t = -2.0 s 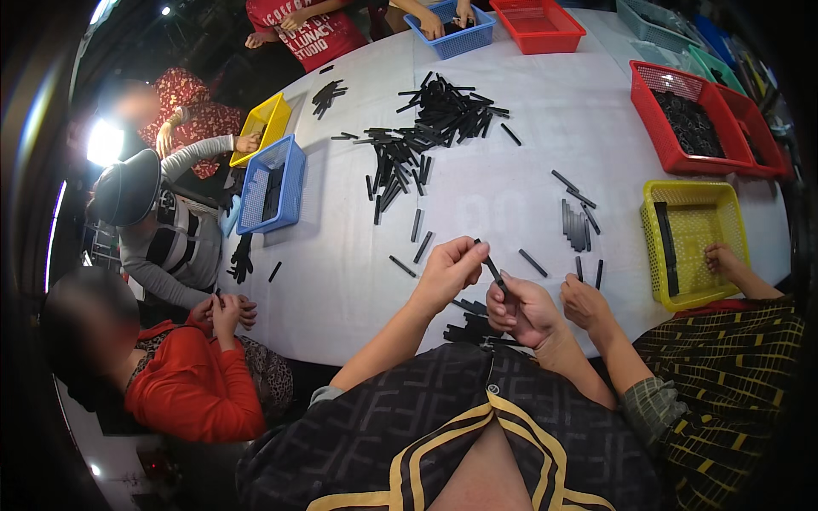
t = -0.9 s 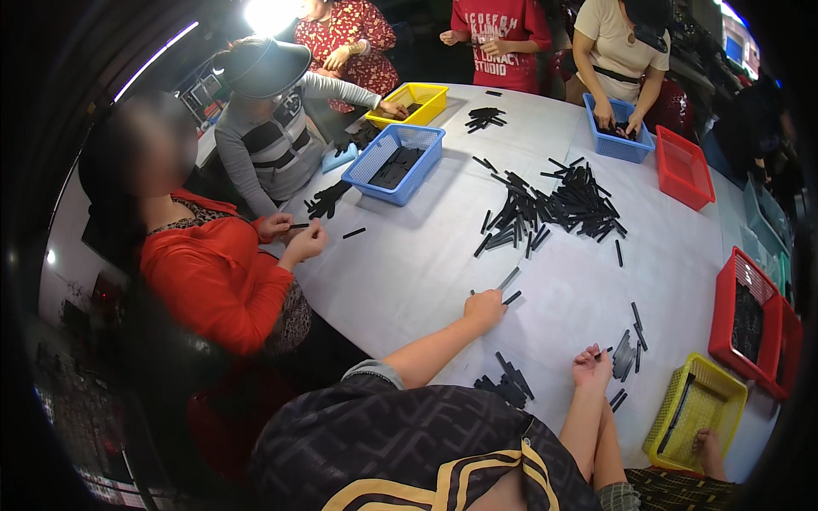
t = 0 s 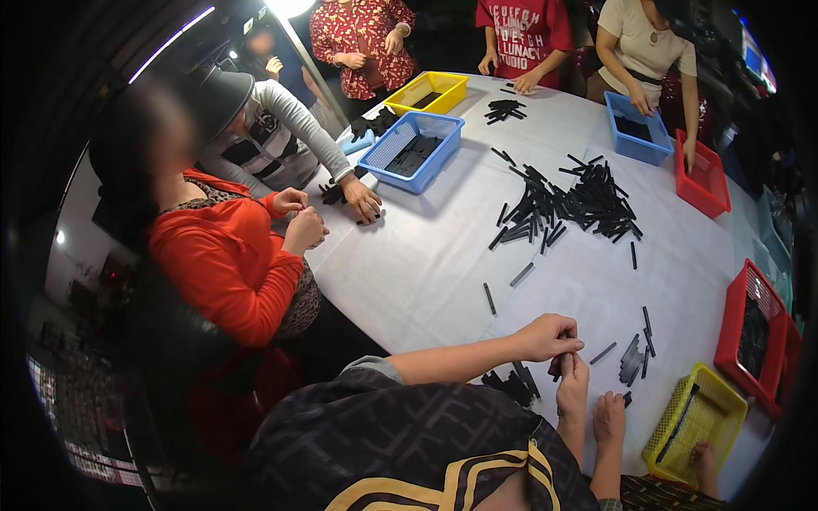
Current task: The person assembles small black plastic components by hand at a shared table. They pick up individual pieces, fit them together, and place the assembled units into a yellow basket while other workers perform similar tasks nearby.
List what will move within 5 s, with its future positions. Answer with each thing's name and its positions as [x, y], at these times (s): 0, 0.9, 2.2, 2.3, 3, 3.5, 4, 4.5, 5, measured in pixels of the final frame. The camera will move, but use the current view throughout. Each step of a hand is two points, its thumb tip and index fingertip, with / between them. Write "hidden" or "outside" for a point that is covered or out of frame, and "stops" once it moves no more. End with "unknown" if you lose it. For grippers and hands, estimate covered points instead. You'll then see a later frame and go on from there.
black plastic stick: [566, 347] [567, 314] [581, 332] [584, 332] [610, 371] [609, 388] stops
black plastic stick: [521, 273] [521, 273] [521, 273] [521, 273] [521, 273] [567, 297] [602, 361] [596, 366] [588, 368]
left hand: [580, 345]/[570, 346] [572, 285]/[564, 294] [578, 300]/[580, 329] [584, 311]/[581, 330] [516, 285]/[504, 282] [552, 308]/[545, 308] [592, 361]/[589, 348] [607, 343]/[587, 367] [599, 345]/[581, 360]
right hand: [568, 350]/[555, 363] [584, 357]/[567, 367] [574, 353]/[558, 359] [573, 354]/[559, 360] [600, 384]/[592, 396] [612, 385]/[625, 381] [598, 364]/[584, 371] [598, 361]/[581, 381] [593, 359]/[574, 378]

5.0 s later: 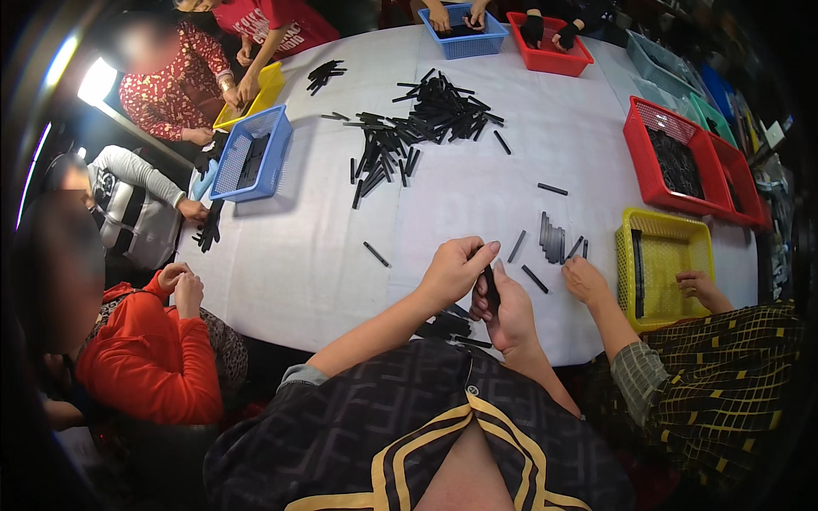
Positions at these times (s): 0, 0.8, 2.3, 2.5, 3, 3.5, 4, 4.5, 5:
black plastic stick: [489, 277] [462, 256] [518, 235] [529, 242] stops
black plastic stick: [376, 254] [376, 254] [413, 234] [469, 222] [475, 217] [470, 235] [484, 239] [477, 250] [469, 253]
left hand: [496, 246]/[488, 269] [462, 222]/[453, 246] [419, 246]/[412, 255] [473, 240]/[474, 247] [487, 237]/[489, 242] [464, 220]/[470, 221] [467, 224]/[470, 233] [480, 238]/[481, 252] [453, 218]/[465, 238]
right hand: [498, 263]/[489, 291] [494, 268]/[490, 291] [513, 229]/[523, 224] [481, 245]/[468, 256] [497, 241]/[493, 259] [487, 251]/[482, 276] [492, 253]/[489, 273] [484, 265]/[485, 281] [510, 256]/[488, 280]

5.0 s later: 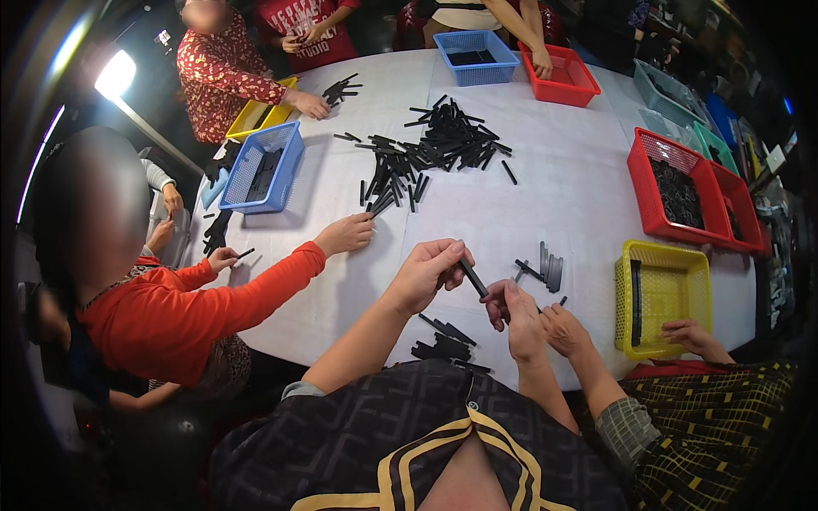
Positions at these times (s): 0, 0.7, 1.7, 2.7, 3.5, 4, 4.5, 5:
black plastic stick: [472, 276] [480, 280] [504, 273] [504, 273] hidden hidden hidden hidden
black plastic stick: hidden hidden [383, 237] [478, 279] [487, 288] [485, 300] [482, 302] [508, 288]
black plastic stick: hidden hidden [385, 232] [376, 249] stops
left hand: [458, 242]/[468, 262] [451, 250]/[452, 271] [382, 249]/[372, 246] [484, 273]/[479, 286] [493, 260]/[489, 273] [497, 277]/[489, 289] [487, 278]/[482, 284] [503, 287]/[502, 288]
right hand: [511, 281]/[489, 303] [493, 294]/[492, 314] [513, 285]/[517, 290] [488, 290]/[483, 314] [495, 285]/[492, 306] [531, 281]/[520, 308] [504, 297]/[497, 320] [560, 297]/[553, 284]

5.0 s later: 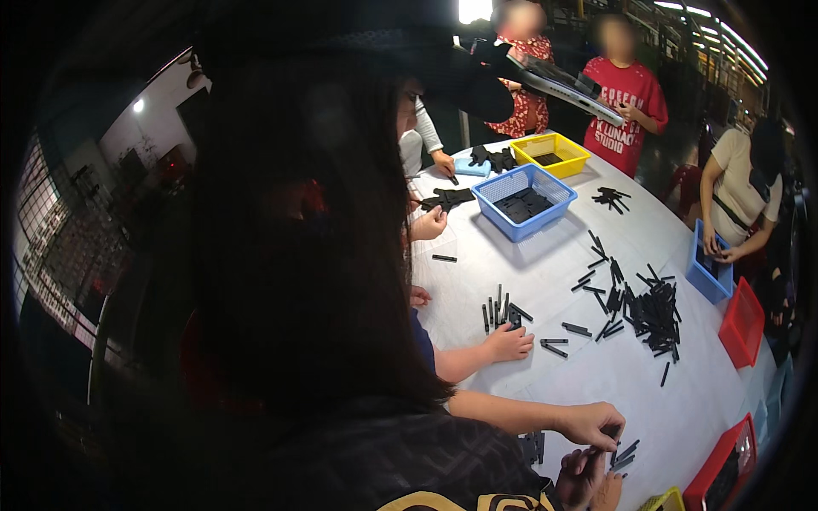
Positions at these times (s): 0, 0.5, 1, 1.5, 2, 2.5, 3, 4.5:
black plastic stick: [598, 447] [604, 448] [610, 447] [618, 439] [615, 444] [616, 444] [620, 433] [603, 436]
left hand: [621, 444]/[616, 443] [629, 445]/[625, 436] [632, 445]/[625, 441] [630, 440]/[624, 438] [634, 435]/[629, 433] [636, 431]/[631, 432] [634, 423]/[630, 423] [615, 431]/[606, 435]
right hand: [605, 484]/[608, 472] [602, 455]/[597, 446] [615, 454]/[606, 445] [614, 447]/[601, 444] [619, 449]/[606, 449] [617, 452]/[606, 450] [615, 450]/[603, 451] [603, 448]/[589, 454]

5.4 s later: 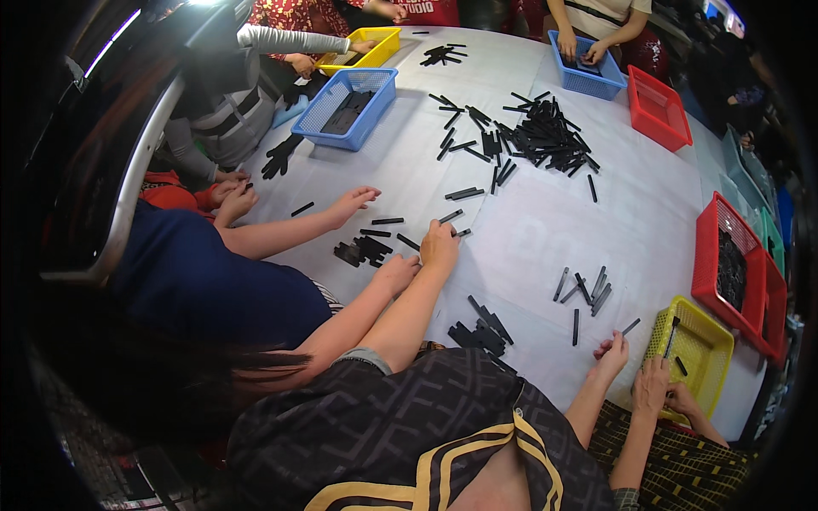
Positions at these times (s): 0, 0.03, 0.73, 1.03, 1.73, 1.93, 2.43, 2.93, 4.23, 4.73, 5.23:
black plastic stick: [460, 234] [459, 233] [568, 288] [582, 288] [563, 285] [573, 282] [569, 281] [572, 292] [570, 273] stops
left hand: [457, 240]/[452, 233] [458, 240]/[452, 234] [566, 293]/[566, 281] [574, 312]/[579, 291] [572, 261]/[562, 269] [578, 267]/[569, 272] [576, 261]/[573, 266] [586, 279]/[582, 281] [568, 237]/[564, 265] [578, 277]/[570, 275] [577, 270]/[567, 278]
right hand: [619, 333]/[615, 331] [620, 334]/[615, 332] [573, 286]/[558, 285] [585, 293]/[570, 306] [569, 295]/[560, 313] [589, 308]/[581, 318] [614, 328]/[617, 323] [581, 295]/[571, 306] [569, 294]/[550, 311] [575, 295]/[559, 313] [569, 292]/[561, 312]

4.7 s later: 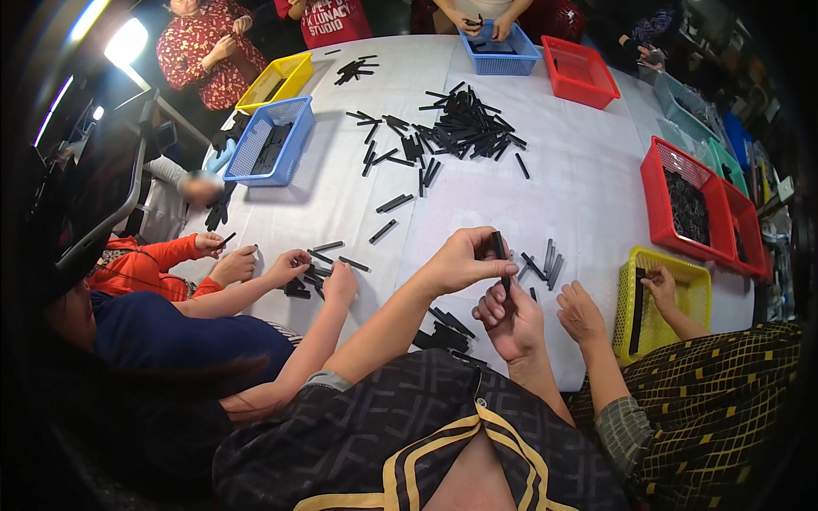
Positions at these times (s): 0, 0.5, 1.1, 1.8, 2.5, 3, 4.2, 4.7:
black plastic stick: [501, 258] [500, 256] [602, 274] [579, 286] hidden hidden hidden hidden
black plastic stick: [382, 231] [382, 231] [389, 232] [495, 259] [500, 285] [479, 266] [490, 284] [483, 285]
left hand: [514, 258]/[506, 258] [514, 251]/[506, 262] [389, 241]/[385, 236] [493, 266]/[488, 261] [507, 260]/[502, 266] [478, 236]/[472, 245] [489, 247]/[488, 263] [494, 263]/[488, 272]
right hand: [517, 276]/[504, 298] [512, 274]/[507, 297] [599, 280]/[587, 281] [512, 274]/[496, 274] [509, 276]/[499, 296] [497, 275]/[480, 292] [504, 284]/[493, 306] [498, 284]/[489, 302]

